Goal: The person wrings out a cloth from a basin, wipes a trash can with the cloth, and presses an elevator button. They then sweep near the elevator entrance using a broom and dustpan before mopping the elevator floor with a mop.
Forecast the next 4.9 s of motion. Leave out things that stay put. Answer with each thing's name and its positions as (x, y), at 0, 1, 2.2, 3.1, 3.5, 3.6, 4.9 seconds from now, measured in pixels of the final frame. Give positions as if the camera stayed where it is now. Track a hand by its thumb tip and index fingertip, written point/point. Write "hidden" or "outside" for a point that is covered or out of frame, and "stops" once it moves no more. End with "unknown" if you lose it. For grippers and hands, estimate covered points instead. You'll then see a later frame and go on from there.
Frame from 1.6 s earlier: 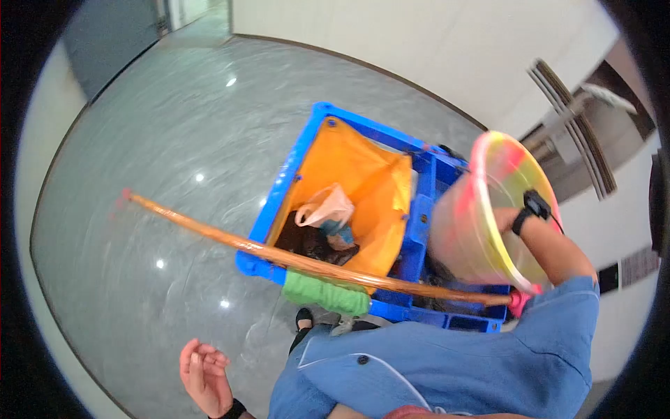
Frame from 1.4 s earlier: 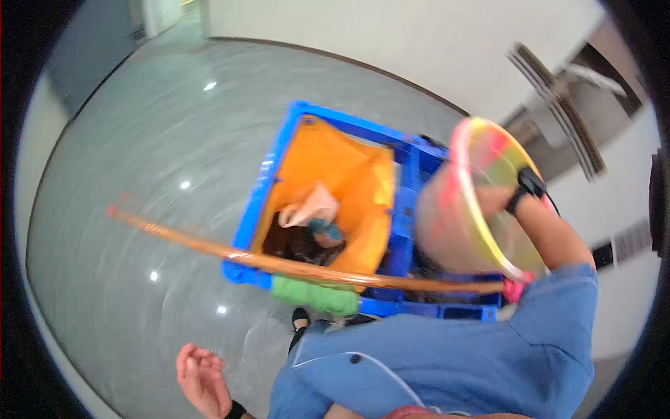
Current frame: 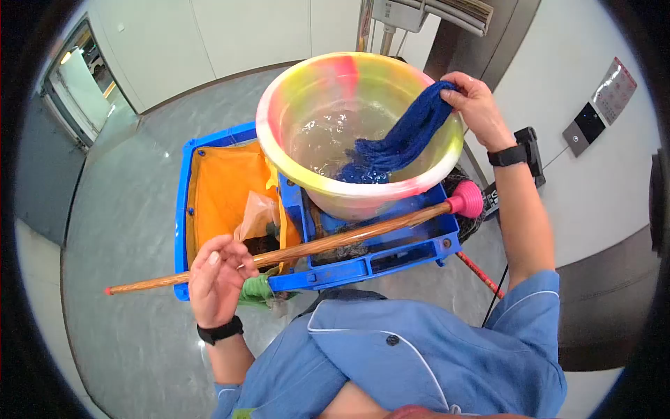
pink and yellow plastic basin: (359, 134) (356, 140) (447, 268) outside (514, 396) (518, 389) (529, 275)
blue cloth: (403, 139) (398, 147) (500, 258) outside (512, 401) (515, 394) (527, 280)
left hand: (213, 256)/(227, 235) (265, 172)/(284, 152) outside/(305, 374) outside (501, 399)/(504, 395) (509, 387)/(511, 384) (519, 274)/(516, 272)
right hand: (441, 92)/(437, 88) (427, 87)/(414, 77) (587, 155)/(569, 134) (543, 413)/(548, 402) (535, 403)/(539, 394) (536, 398)/(540, 390) (541, 288)/(541, 283)

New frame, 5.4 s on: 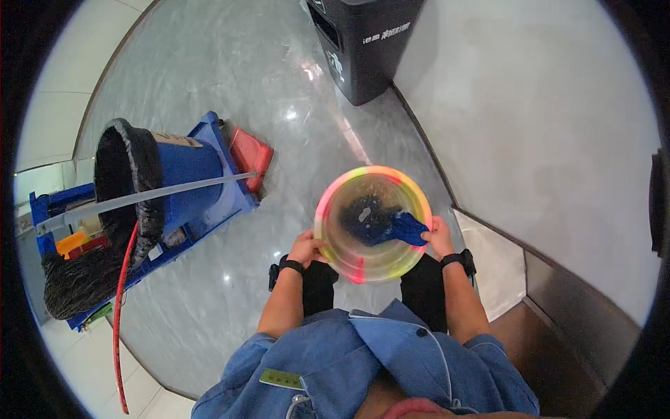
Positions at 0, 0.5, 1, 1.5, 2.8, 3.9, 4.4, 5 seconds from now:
pink and yellow plastic basin: (373, 224) (382, 205) stops
blue cloth: (385, 224) (393, 203) (392, 203) (396, 236) (384, 220) (399, 252) (402, 231) (404, 228)
left hand: (325, 242)/(327, 234) (343, 217)/(344, 213) (336, 224)/(336, 223) (374, 236)/(386, 243) (388, 235)/(391, 228) (388, 221)/(395, 221) (392, 234)/(401, 223) (411, 250)/(392, 220)
right hand: (422, 235)/(425, 220) (425, 214)/(428, 206) (426, 220)/(429, 215) (416, 277)/(419, 264) (402, 259)/(414, 216) (434, 277)/(417, 265) (433, 213)/(426, 206) (408, 198)/(408, 189)

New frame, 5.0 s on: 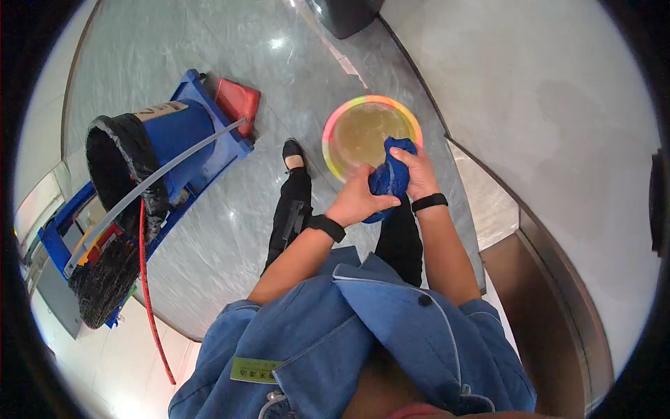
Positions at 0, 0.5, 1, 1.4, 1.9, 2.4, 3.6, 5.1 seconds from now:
blue cloth: (389, 178) (386, 166) (399, 182) (395, 179) (399, 174) (376, 206) (392, 183) (458, 282)
left hand: (395, 200)/(378, 170) (383, 197)/(372, 172) (388, 181)/(398, 168) (391, 184)/(377, 163) (380, 193)/(379, 173) (362, 155)/(375, 166) (411, 243)/(410, 240) (359, 188)/(382, 163)
right hand: (393, 150)/(393, 138) (380, 153)/(393, 144) (453, 134)/(410, 120) (412, 145)/(405, 143) (396, 158)/(399, 146) (381, 229)/(385, 208) (379, 189)/(379, 188) (497, 373)/(517, 360)

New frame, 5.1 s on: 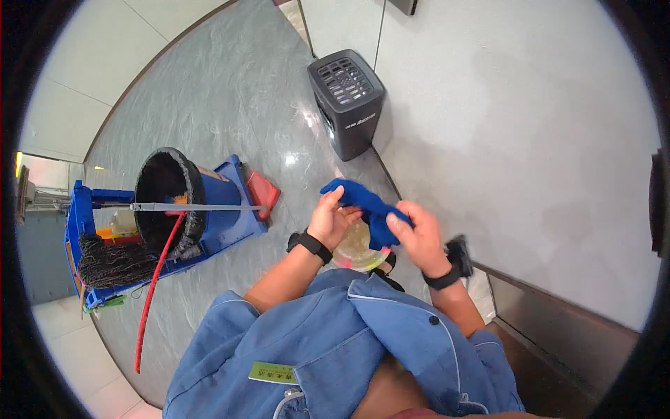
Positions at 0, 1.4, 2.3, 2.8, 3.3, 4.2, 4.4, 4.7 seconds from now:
blue cloth: (370, 207) (338, 67) (337, 68) (347, 72) (327, 66) (341, 64) (337, 79) (346, 76)
left hand: (341, 187)/(349, 188) (289, 132)/(293, 129) (282, 134)/(287, 131) (277, 139)/(281, 139) (289, 120)/(292, 114) (314, 117)/(322, 98) (315, 118)/(324, 97) (309, 115)/(322, 96)
right hand: (387, 224)/(395, 222) (340, 67)/(351, 61) (331, 83)/(331, 72) (347, 62)/(358, 57) (311, 86)/(325, 67) (341, 80)/(346, 62) (339, 98)/(339, 85) (349, 70)/(354, 62)

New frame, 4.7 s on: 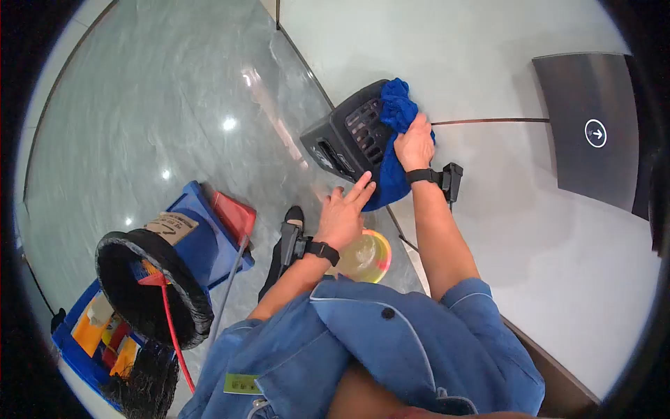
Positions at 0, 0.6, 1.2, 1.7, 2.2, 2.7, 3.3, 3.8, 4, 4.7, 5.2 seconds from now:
blue cloth: (398, 141) (378, 130) (371, 136) (391, 166) (393, 140) (381, 218) (324, 226) (297, 162) (296, 161) (318, 187) (335, 261)
left hand: (355, 214)/(371, 184) (349, 208)/(366, 183) (348, 207)/(365, 183) (352, 206)/(368, 182) (351, 204)/(370, 178) (356, 234)/(347, 206) (322, 225)/(316, 216) (268, 277)/(271, 272) (265, 277)/(268, 271) (263, 273)/(267, 267) (313, 299)/(311, 290)
right hand: (402, 132)/(413, 121) (376, 139)/(382, 122) (367, 156)/(368, 140) (384, 185)/(386, 172) (406, 152)/(405, 134) (382, 218)/(384, 203) (336, 234)/(336, 212) (313, 172)/(312, 156) (316, 171)/(318, 155) (335, 195)/(338, 190) (358, 275)/(361, 261)

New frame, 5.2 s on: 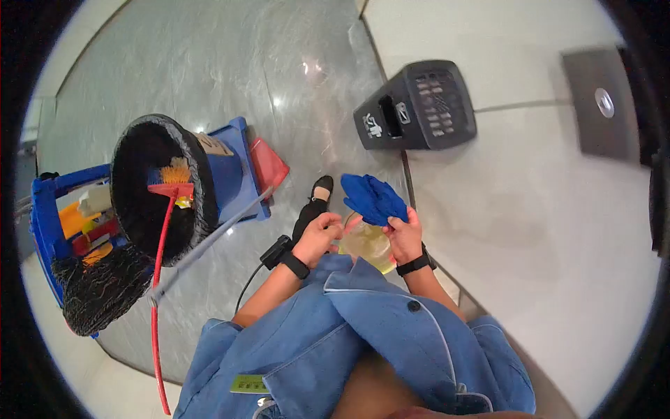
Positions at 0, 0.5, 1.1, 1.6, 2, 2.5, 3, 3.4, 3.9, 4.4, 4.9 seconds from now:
blue cloth: (373, 199) (386, 325) (310, 342) (231, 357) (309, 369) (329, 373) (311, 411) (269, 380) (194, 372) (183, 337) (182, 335)
left hand: (342, 224)/(341, 219) (377, 327)/(387, 322) (302, 341)/(298, 327) (225, 357)/(213, 349) (277, 362)/(268, 357) (286, 368)/(282, 362) (309, 400)/(306, 393) (267, 385)/(265, 378) (186, 374)/(175, 362) (172, 352)/(169, 341) (169, 347)/(171, 340)
right hand: (391, 218)/(398, 207) (380, 337)/(389, 319) (319, 365)/(322, 346) (255, 363)/(254, 356) (340, 378)/(340, 373) (365, 381)/(372, 376) outside (497, 391)/(503, 375) (557, 337)/(577, 306) (588, 181)/(613, 147) (585, 116)/(604, 98)

